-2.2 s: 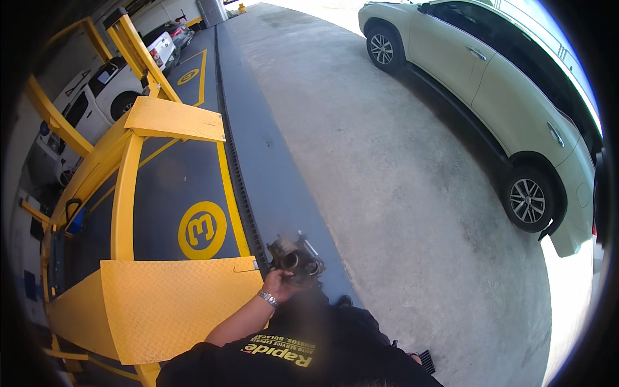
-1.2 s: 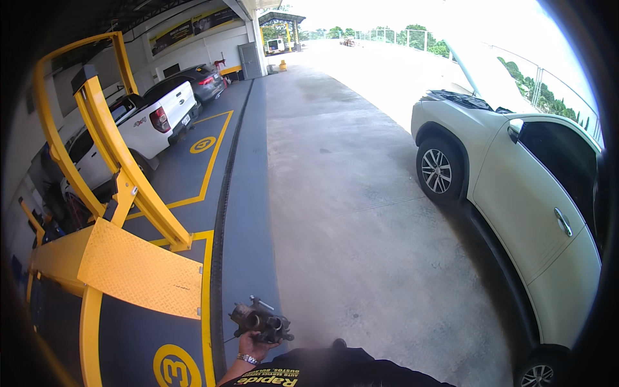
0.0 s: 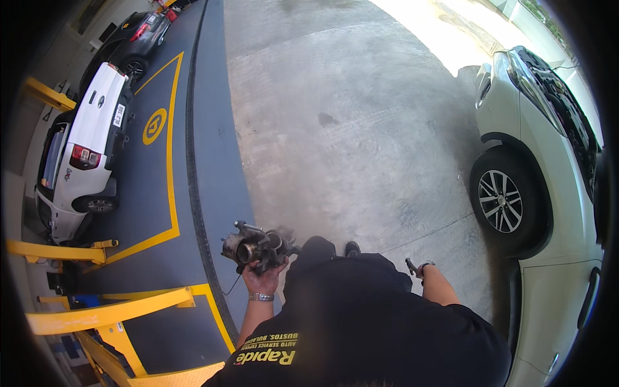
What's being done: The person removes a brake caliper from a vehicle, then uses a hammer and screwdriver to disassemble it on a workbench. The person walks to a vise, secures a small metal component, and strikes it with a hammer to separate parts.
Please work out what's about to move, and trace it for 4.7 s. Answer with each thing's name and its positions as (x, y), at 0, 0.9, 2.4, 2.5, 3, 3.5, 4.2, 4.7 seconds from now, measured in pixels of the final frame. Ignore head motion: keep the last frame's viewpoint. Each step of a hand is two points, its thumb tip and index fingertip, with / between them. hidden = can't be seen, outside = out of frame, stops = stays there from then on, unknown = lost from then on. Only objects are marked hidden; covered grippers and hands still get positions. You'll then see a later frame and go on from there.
ball-peen hammer with wooden handle: (414, 270) hidden outside outside outside outside outside outside
metal valve housing with round port: (243, 250) (228, 52) outside outside outside outside outside outside
metal valve housing with shiny tube: (274, 242) (247, 50) outside outside outside outside outside outside
thin hooked metal pick: (233, 284) (217, 57) outside outside outside outside outside outside
left hand: (252, 260)/(258, 242) (232, 52)/(237, 53) outside outside outside outside outside outside
right hand: (417, 278)/(420, 281) (369, 115)/(376, 117) outside outside outside outside outside outside

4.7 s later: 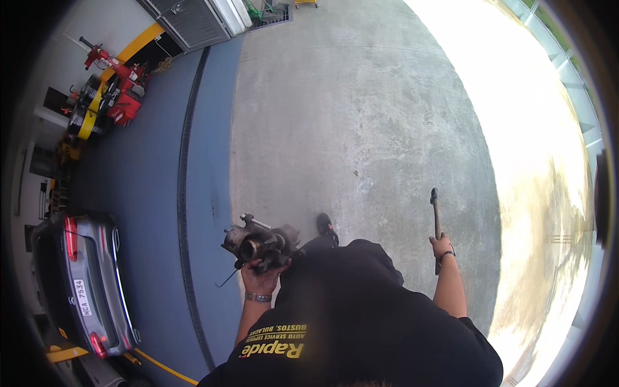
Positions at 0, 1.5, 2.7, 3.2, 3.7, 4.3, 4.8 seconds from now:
ball-peen hammer with wooden handle: (437, 224) (352, 24) outside outside outside outside outside
metal valve housing with round port: (246, 247) outside outside outside outside outside outside
metal valve housing with shiny tube: (279, 241) outside outside outside outside outside outside
thin hooked metal pick: (228, 278) outside outside outside outside outside hidden
left hand: (256, 260)/(263, 239) outside outside outside outside outside outside
right hand: (431, 239)/(440, 236) (357, 30)/(359, 33) outside outside outside outside outside

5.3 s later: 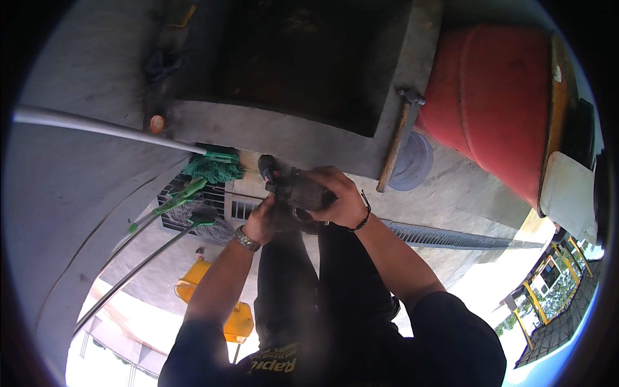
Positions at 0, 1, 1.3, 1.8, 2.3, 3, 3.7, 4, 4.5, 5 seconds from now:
ball-peen hammer with wooden handle: (397, 138) (397, 138) (397, 138) (397, 138) (397, 138) (397, 138) (405, 144) (405, 234) (393, 321) (442, 303)
metal valve housing with round port: (281, 197) (237, 211) (212, 177) (192, 133) (189, 134) (188, 127) (188, 127) (188, 127) (188, 127) hidden
metal valve housing with shiny tube: (309, 192) (373, 156) (372, 154) (367, 160) (367, 160) (367, 160) (367, 160) (367, 160) (367, 160) hidden
thin hooked metal pick: hidden (191, 210) (154, 176) (132, 136) (137, 133) (195, 139) (263, 149) (297, 167) (352, 199) hidden
left hand: (267, 195)/(288, 191) (213, 206)/(228, 197) (181, 172)/(204, 163) (167, 113)/(188, 108) (166, 118)/(178, 113) (169, 104)/(168, 112) (244, 164)/(246, 162) (212, 201)/(212, 192) (338, 222)/(333, 209) (448, 203)/(443, 193)
right hand: (311, 210)/(307, 175) (368, 161)/(390, 152) (372, 163)/(396, 156) (275, 167)/(277, 154) (279, 178)/(276, 164) (347, 205)/(354, 191) (402, 186)/(405, 182) (386, 256)/(384, 255) (380, 316)/(378, 320) (428, 303)/(425, 304)

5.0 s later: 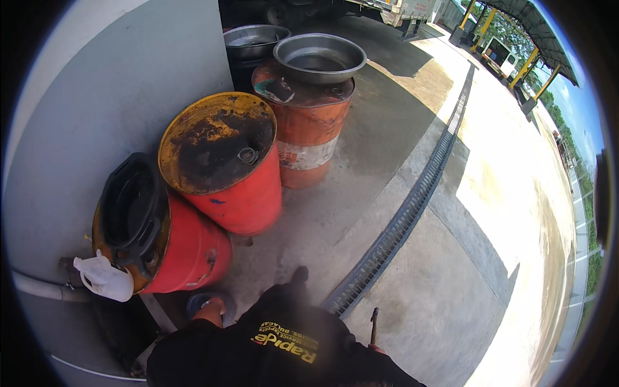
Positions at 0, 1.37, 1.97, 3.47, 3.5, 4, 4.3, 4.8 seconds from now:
ball-peen hammer with wooden handle: (373, 331) (420, 100) (368, 28) outside outside outside (236, 1) (227, 1)
thin hooked metal pick: hidden (379, 53) (351, 20) (270, 2) (269, 1) outside (234, 5) (224, 3)
left hand: (220, 308)/(221, 305) (380, 57)/(381, 58) (348, 21)/(348, 20) (269, 5)/(269, 6) (268, 4)/(267, 6) (246, 1)/(246, 3) (233, 6)/(233, 7) (221, 2)/(220, 3)
right hand: (371, 342)/(369, 346) (423, 116)/(423, 118) (371, 33)/(368, 36) outside outside outside (239, 1)/(239, 2) (227, 2)/(227, 2)

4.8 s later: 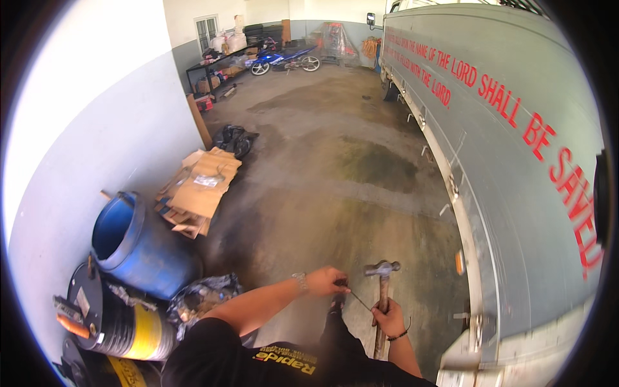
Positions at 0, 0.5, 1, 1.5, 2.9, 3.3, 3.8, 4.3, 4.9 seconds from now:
ball-peen hammer with wooden handle: (383, 302) (366, 159) (365, 105) (350, 82) (340, 57) (352, 54) (349, 49) (344, 47) (331, 45)
thin hooked metal pick: (359, 299) (354, 169) (356, 107) (343, 83) (336, 57) (336, 57) (324, 69) (327, 52) (310, 48)
left hand: (348, 292)/(343, 286) (356, 169)/(351, 170) (352, 106)/(355, 110) (341, 81)/(342, 84) (333, 56)/(332, 56) (334, 56)/(333, 57) (322, 67)/(320, 69) (326, 52)/(325, 53) (316, 49)/(316, 50)
right hand: (373, 308)/(376, 308) (361, 162)/(366, 164) (362, 106)/(365, 108) (347, 82)/(349, 84) (339, 56)/(341, 58) (350, 54)/(352, 55) (348, 50)/(350, 50) (344, 47)/(345, 48) (331, 45)/(332, 46)

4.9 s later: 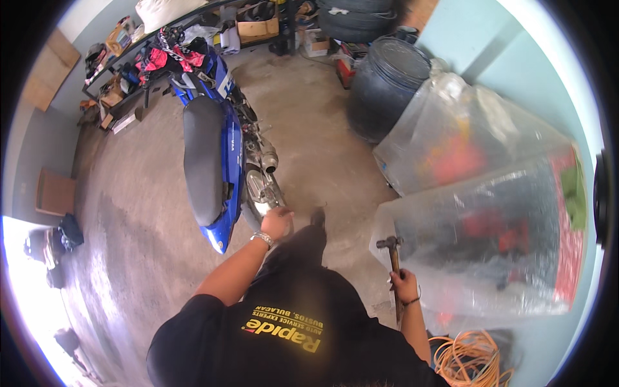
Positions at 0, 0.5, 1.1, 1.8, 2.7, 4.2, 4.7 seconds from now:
ball-peen hammer with wooden handle: (396, 271) (381, 127) (324, 7) outside outside outside outside
thin hooked metal pick: (261, 186) (285, 92) outside outside outside hidden hidden
left hand: (291, 215)/(288, 212) (283, 91)/(278, 93) (302, 2)/(299, 1) outside outside outside outside
right hand: (390, 273)/(392, 278) (376, 127)/(378, 132) (316, 8)/(318, 8) outside outside outside outside

